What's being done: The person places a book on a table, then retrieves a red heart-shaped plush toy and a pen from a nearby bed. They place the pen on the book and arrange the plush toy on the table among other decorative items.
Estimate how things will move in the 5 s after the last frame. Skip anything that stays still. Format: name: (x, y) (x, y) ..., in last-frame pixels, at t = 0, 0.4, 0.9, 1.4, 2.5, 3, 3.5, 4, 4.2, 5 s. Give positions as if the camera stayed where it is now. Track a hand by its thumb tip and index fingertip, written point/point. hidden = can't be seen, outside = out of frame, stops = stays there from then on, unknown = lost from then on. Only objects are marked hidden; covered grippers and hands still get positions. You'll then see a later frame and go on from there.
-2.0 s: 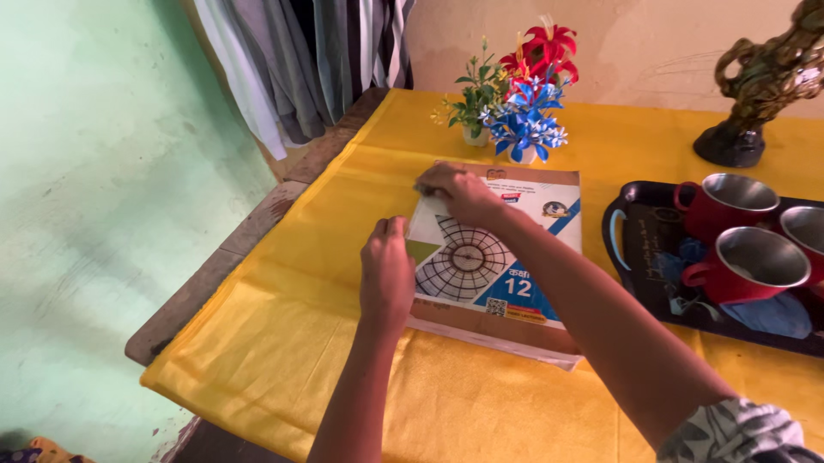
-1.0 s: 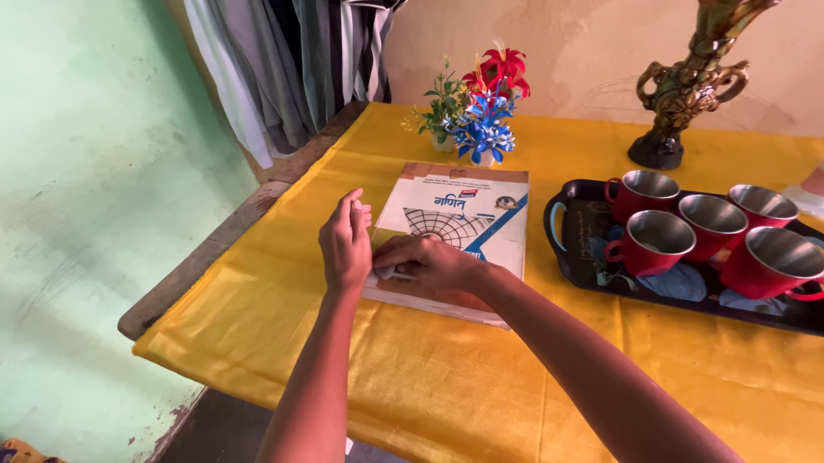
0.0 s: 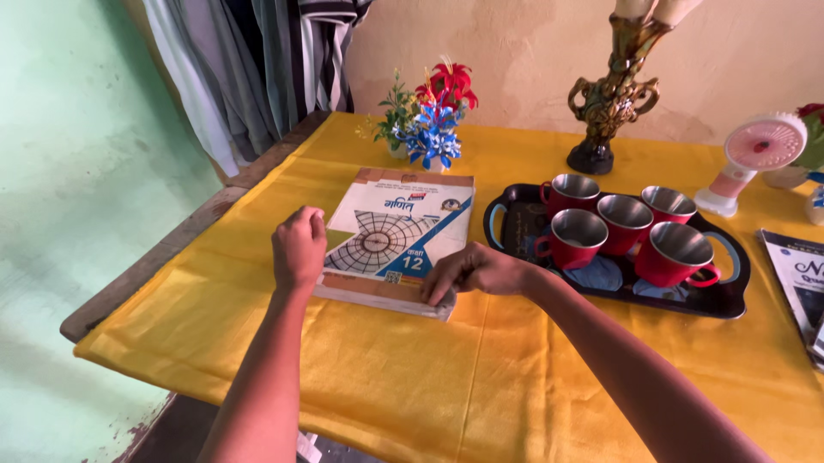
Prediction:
small crumpled grey cloth: (444, 298) (399, 290) (393, 263) (383, 268) (395, 253) (379, 269) (371, 259) (405, 225) (375, 250) (418, 208)
left hand: (318, 213)/(320, 212) (319, 219)/(319, 219) (322, 222)/(321, 223) (324, 224)/(322, 226) (324, 226)/(322, 228) (325, 227)/(323, 231) stops
right hand: (460, 294)/(434, 298) (414, 292)/(389, 270) (407, 258)/(390, 253) (390, 272)/(380, 256) (414, 257)/(388, 248) (404, 274)/(373, 261) (397, 265)/(367, 251) (415, 229)/(396, 222) (395, 251)/(367, 240) (441, 214)/(411, 204)

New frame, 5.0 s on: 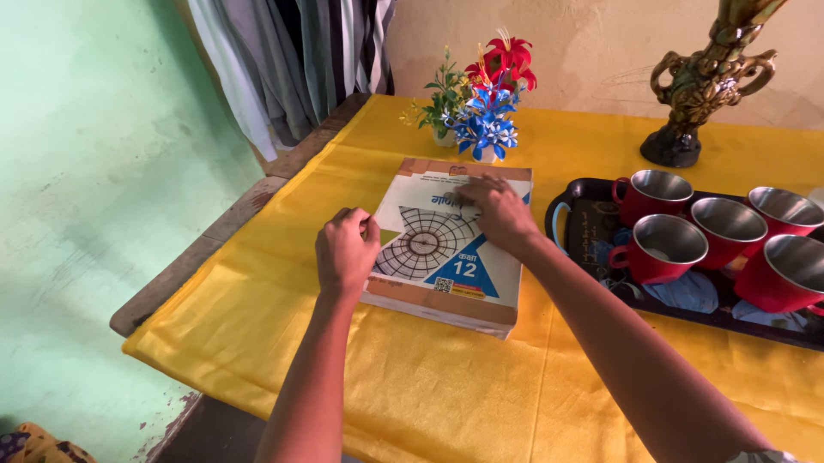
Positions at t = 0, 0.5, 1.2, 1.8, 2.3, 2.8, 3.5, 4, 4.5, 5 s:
small crumpled grey cloth: (462, 198) (491, 180) (435, 172) (399, 172) (376, 218) (375, 261) (403, 310) (468, 331) (510, 339) (504, 274)
left hand: (371, 218)/(367, 223) (373, 216)/(368, 221) (371, 215)/(366, 222) (368, 213)/(364, 220) (351, 204)/(349, 216) (331, 200)/(341, 200) (356, 206)/(351, 210) (361, 211)/(354, 221) (365, 215)/(359, 226) (388, 237)/(375, 243)
right hand: (487, 205)/(455, 193) (504, 192)/(492, 176) (447, 181)/(436, 170) (413, 177)/(401, 161) (389, 217)/(371, 201) (388, 262)/(359, 251) (421, 302)/(390, 304) (493, 319)/(461, 325) (523, 323)/(501, 331) (529, 277)/(505, 265)

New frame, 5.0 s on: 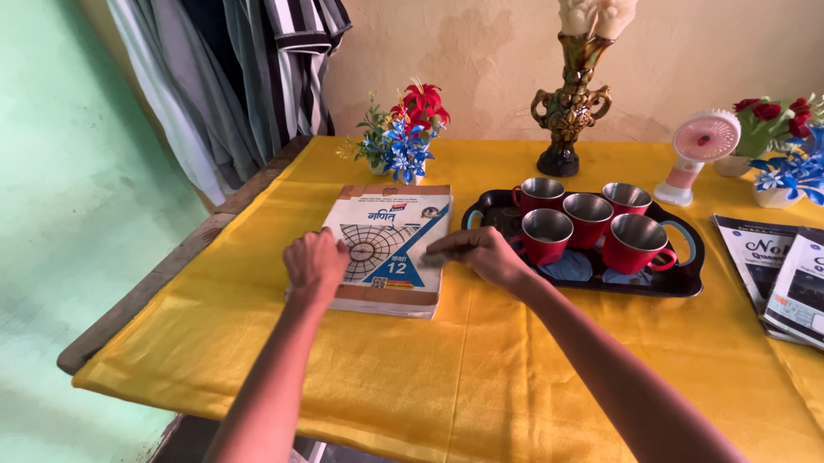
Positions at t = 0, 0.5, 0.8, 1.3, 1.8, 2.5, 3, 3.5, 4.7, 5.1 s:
small crumpled grey cloth: (433, 258) (410, 247) (388, 253) (315, 261) (307, 275) (335, 242) (346, 217) (359, 200) (404, 197) (429, 209)
left hand: (338, 243)/(326, 250) (402, 237)/(414, 241) (392, 251)/(392, 244) (305, 244)/(307, 249) (321, 275)/(310, 271) (347, 242)/(335, 241) (357, 218)/(345, 217) (367, 202)/(352, 193) (400, 203)/(410, 185) (430, 214)/(445, 195)
right hand: (453, 259)/(433, 251) (424, 239)/(420, 236) (413, 251)/(414, 247) (412, 252)/(419, 249) (412, 256)/(417, 248) (410, 254)/(413, 240) (408, 253)/(410, 238) (409, 252)/(410, 235) (411, 255)/(413, 239) (410, 258)/(413, 243)

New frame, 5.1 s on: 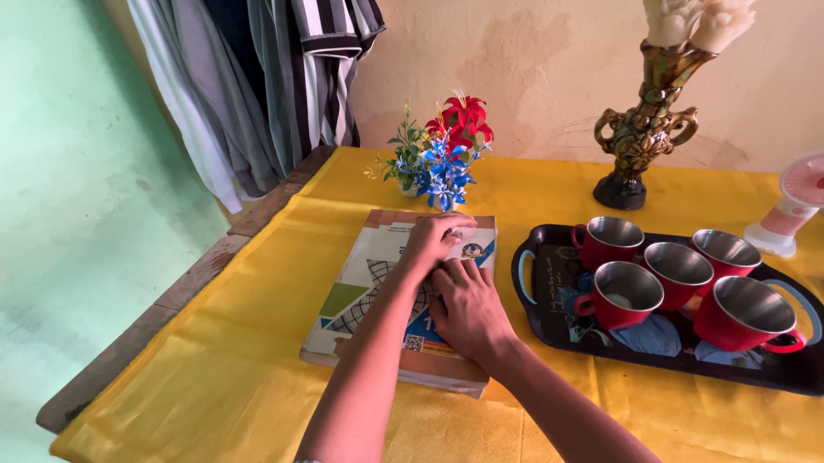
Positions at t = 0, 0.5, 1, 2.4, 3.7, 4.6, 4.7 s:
small crumpled grey cloth: (455, 234) (455, 252) (437, 278) (462, 249) (370, 338) (466, 307) (464, 294)
left hand: (455, 240)/(473, 220) (452, 262)/(482, 247) (439, 298)/(437, 240) (328, 285)/(325, 285) (312, 281)/(312, 279) stops
right hand: (432, 299)/(436, 279) (452, 285)/(461, 271) (445, 281)/(453, 268) (469, 253)/(468, 245) (390, 328)/(357, 336) (467, 307)/(453, 307) (466, 294)/(453, 291)

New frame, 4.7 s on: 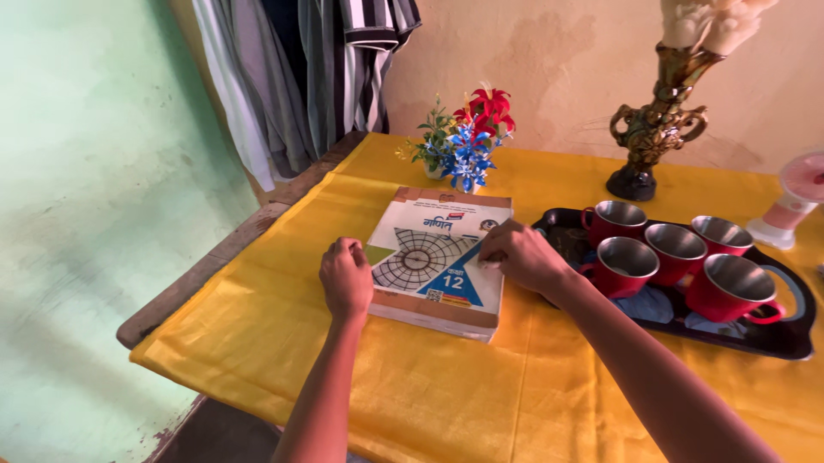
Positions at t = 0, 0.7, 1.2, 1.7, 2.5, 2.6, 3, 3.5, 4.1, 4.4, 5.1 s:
small crumpled grey cloth: (492, 258) (483, 204) (436, 207) (393, 210) (370, 282) (376, 287) (445, 303) (479, 277) (466, 224) (409, 250) (470, 217)
left hand: (358, 247)/(356, 245) (362, 249)/(361, 245) (360, 247)/(361, 243) (353, 244)/(353, 242) (332, 232)/(340, 232) (337, 232)/(343, 233) (366, 243)/(350, 244) (373, 254)/(355, 249) (372, 253)/(357, 251) (364, 249)/(357, 251) (354, 253)/(359, 251)
right hand: (493, 259)/(482, 256) (487, 218)/(487, 206) (444, 208)/(440, 197) (409, 225)/(385, 202) (380, 284)/(357, 266) (387, 287)/(361, 271) (454, 300)/(421, 288) (489, 276)/(462, 273) (476, 222)/(467, 214) (415, 243)/(405, 246) (485, 229)/(472, 213)

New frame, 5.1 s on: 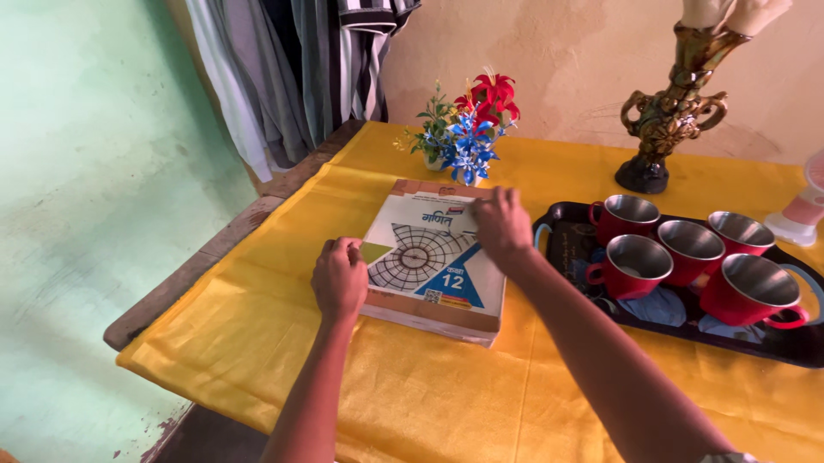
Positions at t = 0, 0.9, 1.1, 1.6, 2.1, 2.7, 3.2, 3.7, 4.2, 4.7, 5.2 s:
small crumpled grey cloth: (472, 210) (412, 192) (402, 191) (371, 232) (361, 281) (425, 316) (472, 317) (480, 264) (484, 219) (434, 210) (387, 202)
left hand: (352, 247)/(357, 244) (352, 246)/(357, 243) (347, 245)/(354, 243) (337, 234)/(343, 242) (314, 233)/(328, 228) (340, 234)/(341, 244) (343, 236)/(340, 247) (345, 238)/(340, 252) (348, 239)/(343, 250) (349, 237)/(345, 250) (338, 236)/(342, 250)
right hand: (488, 222)/(474, 206) (427, 198)/(414, 187) (412, 199)/(398, 187) (374, 232)/(364, 222) (376, 282)/(353, 282) (429, 315)/(409, 319) (486, 310)/(459, 314) (485, 269)/(470, 257) (502, 230)/(494, 217) (480, 212)/(483, 197) (401, 218)/(395, 212)

